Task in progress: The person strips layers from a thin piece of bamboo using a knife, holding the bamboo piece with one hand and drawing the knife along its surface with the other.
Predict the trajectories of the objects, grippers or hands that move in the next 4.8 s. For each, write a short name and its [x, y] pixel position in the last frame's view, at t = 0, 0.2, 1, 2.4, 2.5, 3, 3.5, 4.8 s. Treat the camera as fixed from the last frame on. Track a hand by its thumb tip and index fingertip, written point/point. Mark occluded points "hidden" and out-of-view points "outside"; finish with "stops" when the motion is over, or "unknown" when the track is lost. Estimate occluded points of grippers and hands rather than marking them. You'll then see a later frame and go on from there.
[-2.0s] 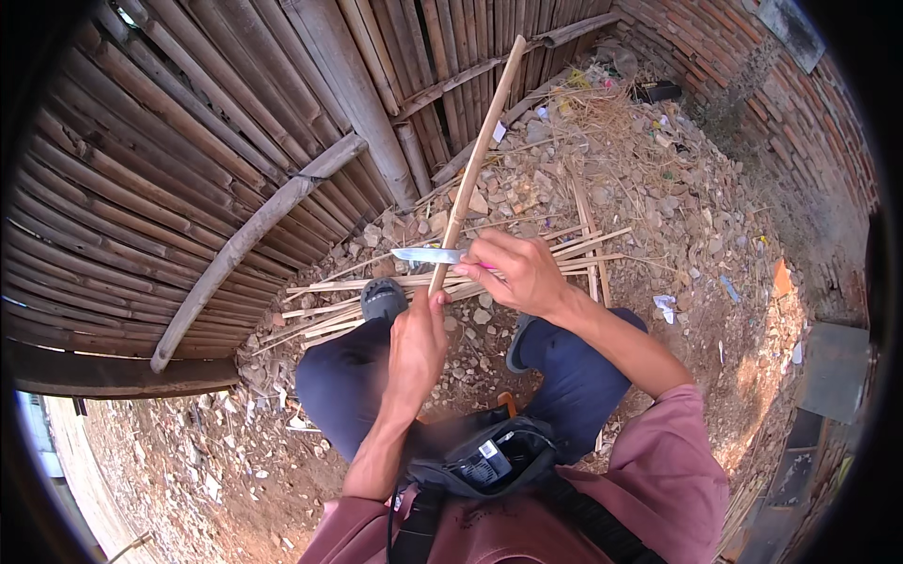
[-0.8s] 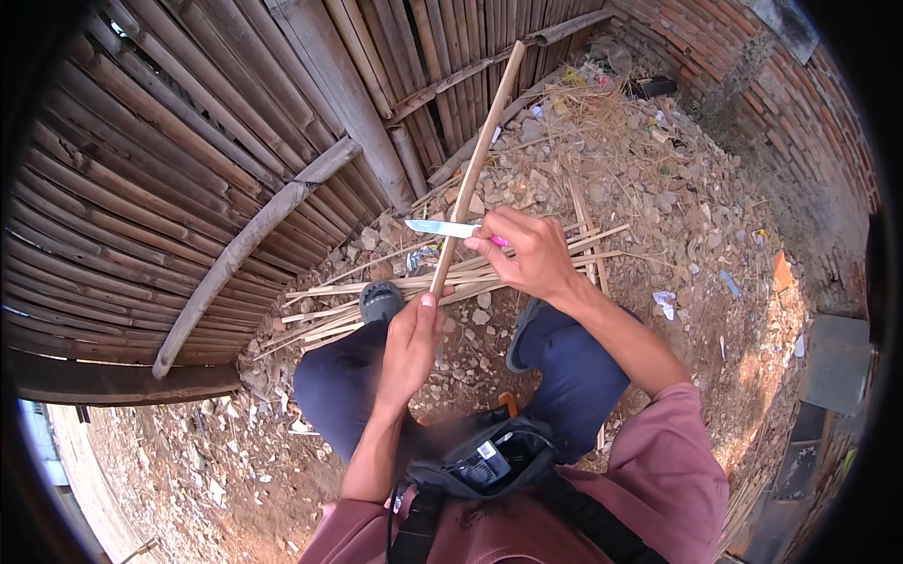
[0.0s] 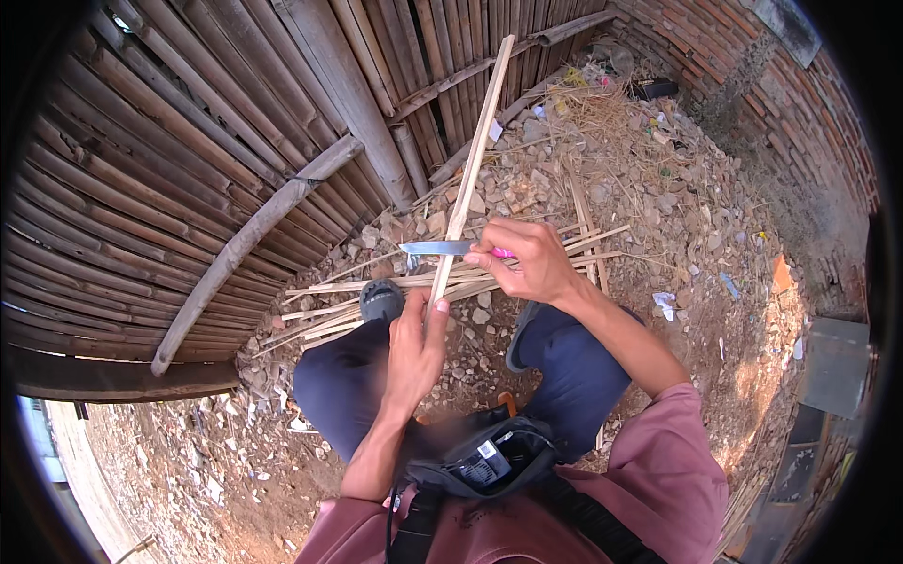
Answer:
knife with pink handle: [464, 248] [472, 234] [468, 237] [484, 211] [468, 246] [475, 220] [457, 250] [462, 249]
right hand: [475, 249]/[493, 244] [477, 244]/[495, 242] [473, 246]/[489, 244] [486, 223]/[499, 220] [475, 252]/[488, 248] [480, 231]/[498, 229] [465, 262]/[484, 259] [469, 255]/[489, 250]

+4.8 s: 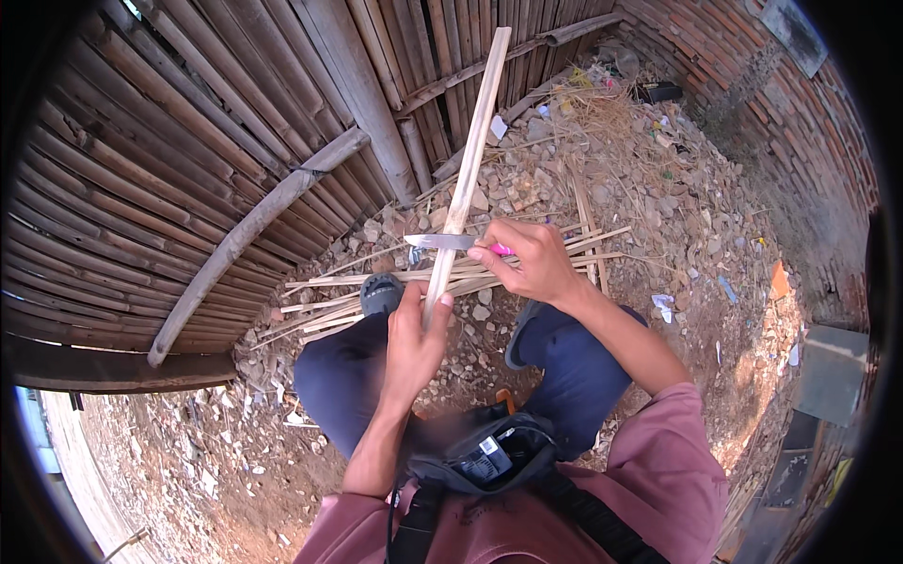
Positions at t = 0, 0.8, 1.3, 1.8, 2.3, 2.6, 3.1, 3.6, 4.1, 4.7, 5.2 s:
knife with pink handle: [468, 243] [480, 238] [467, 242] [474, 226] [482, 227] [477, 230] [474, 231] [465, 250] [472, 231] [525, 166] [510, 174]
left hand: [444, 295]/[439, 297] [437, 290]/[445, 308] [434, 289]/[444, 317] [439, 290]/[442, 310] [447, 294]/[442, 312] [449, 297]/[439, 304] [436, 291]/[445, 271] [452, 300]/[447, 276] [453, 299]/[443, 276] stops
right hand: [475, 249]/[494, 245] [478, 247]/[496, 243] [468, 252]/[488, 252] [471, 245]/[493, 243] [479, 232]/[498, 231] [480, 240]/[498, 234] [476, 241]/[495, 234] [475, 250]/[495, 249] [476, 243]/[495, 242] [522, 173]/[540, 183] [507, 187]/[524, 197]

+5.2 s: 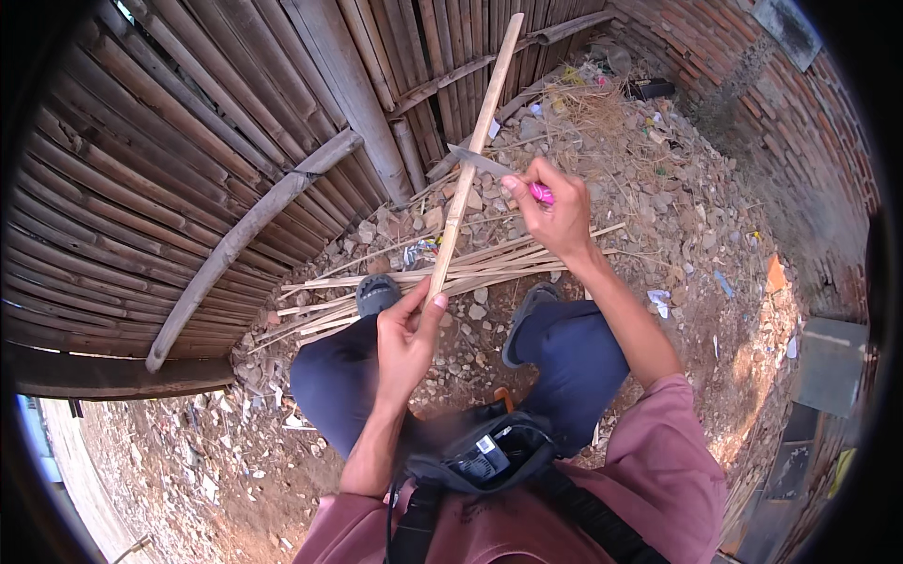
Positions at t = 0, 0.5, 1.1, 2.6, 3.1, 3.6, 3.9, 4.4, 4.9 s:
knife with pink handle: [506, 173] [467, 246] [459, 254] [494, 198] [464, 243] [461, 236] [477, 204] [455, 257] [463, 238]
left hand: [442, 300]/[437, 280] [439, 293]/[461, 291] [439, 292]/[450, 308] [444, 298]/[448, 310] stops
right hand: [504, 186]/[520, 196] [468, 252]/[490, 251] [463, 263]/[485, 261] [495, 204]/[514, 208] [469, 252]/[492, 251] [469, 249]/[487, 246] [476, 221]/[493, 220] [461, 259]/[479, 254] [468, 246]/[489, 246]

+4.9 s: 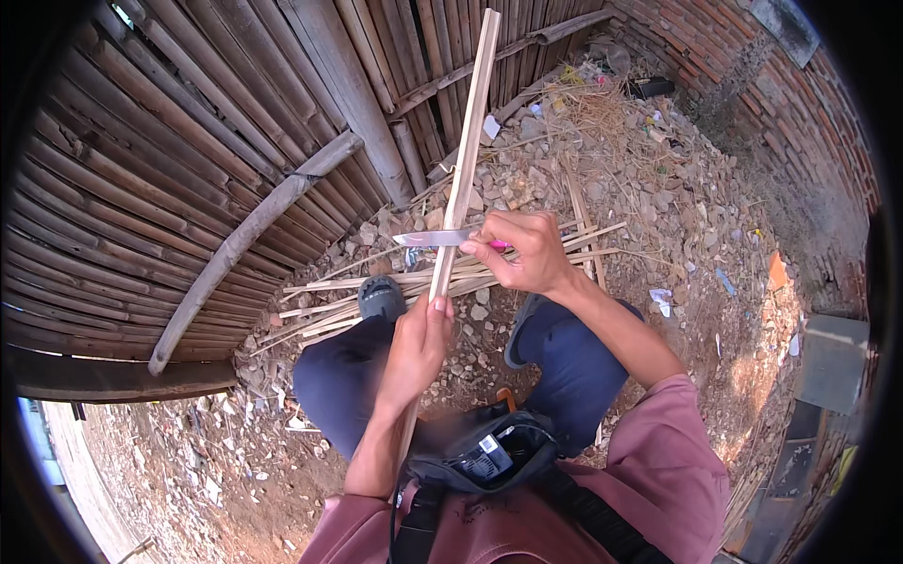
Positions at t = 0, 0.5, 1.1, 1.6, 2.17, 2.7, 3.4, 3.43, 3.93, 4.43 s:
long thin bamboo strip: [453, 223] [457, 223] [458, 238] [458, 239] [457, 239] [456, 235] [469, 243] [469, 247] [487, 254] [492, 257]
knife with pink handle: [460, 238] [467, 233] [471, 227] [459, 245] [471, 226] [481, 197] [520, 168] [517, 172] [537, 161] [538, 168]
right hand: [466, 247]/[486, 246] [471, 240]/[492, 241] [471, 238]/[492, 239] [467, 250]/[489, 250] [484, 217]/[506, 218] [483, 206]/[501, 209] [517, 163]/[532, 173] [518, 166]/[532, 173] [521, 175]/[503, 171] [521, 183]/[511, 176]

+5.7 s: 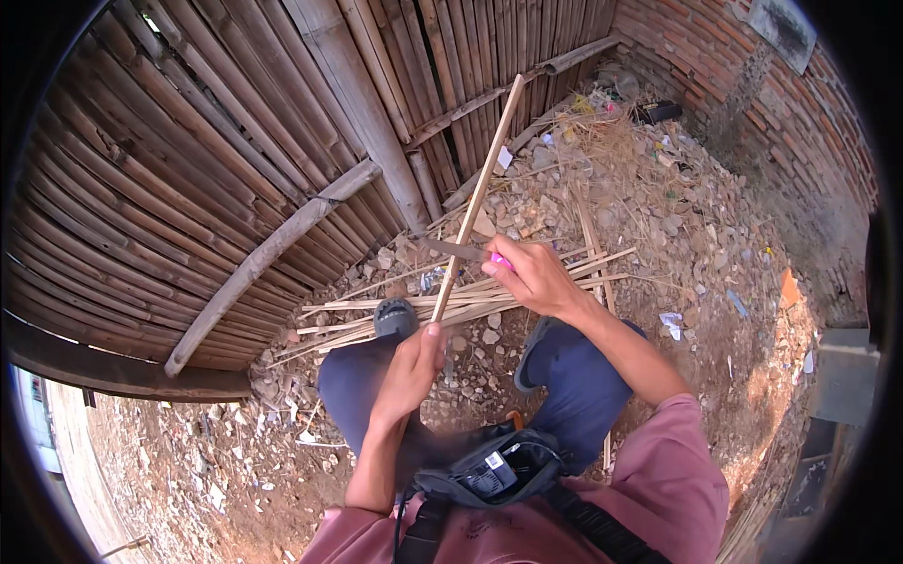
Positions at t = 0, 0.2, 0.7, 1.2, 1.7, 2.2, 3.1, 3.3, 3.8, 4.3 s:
knife with pink handle: [483, 255] [477, 257] [468, 261] [455, 312] [453, 292] [458, 275] [469, 259] [461, 277] [466, 266] [462, 291]
right hand: [483, 269]/[496, 262] [477, 273]/[491, 260] [474, 272]/[482, 257] [461, 319]/[473, 298] [455, 301]/[475, 282] [457, 291]/[480, 271] [466, 269]/[486, 256] [461, 286]/[481, 270] [465, 273]/[484, 264] [461, 300]/[481, 281]

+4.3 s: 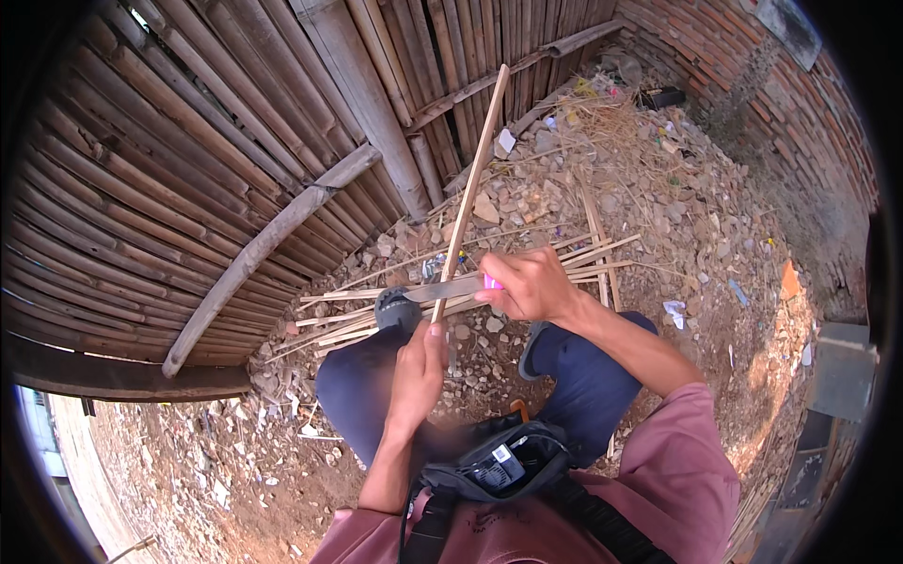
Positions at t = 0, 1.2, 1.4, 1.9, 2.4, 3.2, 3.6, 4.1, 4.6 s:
long thin bamboo strip: [449, 266] [458, 267] [464, 263] [454, 266] [455, 265] [454, 269] [453, 264] [466, 270] [473, 279]
knife with pink handle: [473, 285] [510, 222] [479, 273] [480, 288] [472, 276] [489, 228] [493, 226] [493, 235] [550, 166]
left hand: [433, 322]/[445, 345] [430, 327]/[448, 351] [436, 326]/[452, 351] [438, 330]/[449, 348] [436, 328]/[443, 342] [439, 328]/[443, 343] [438, 327]/[441, 350] [446, 339]/[445, 351] [438, 373]/[434, 384]
right hand: [473, 295]/[492, 274] [506, 231]/[526, 227] [480, 283]/[498, 266] [480, 299]/[497, 278] [472, 284]/[490, 269] [486, 238]/[506, 230] [490, 234]/[507, 224] [497, 232]/[513, 223] [548, 177]/[557, 179]

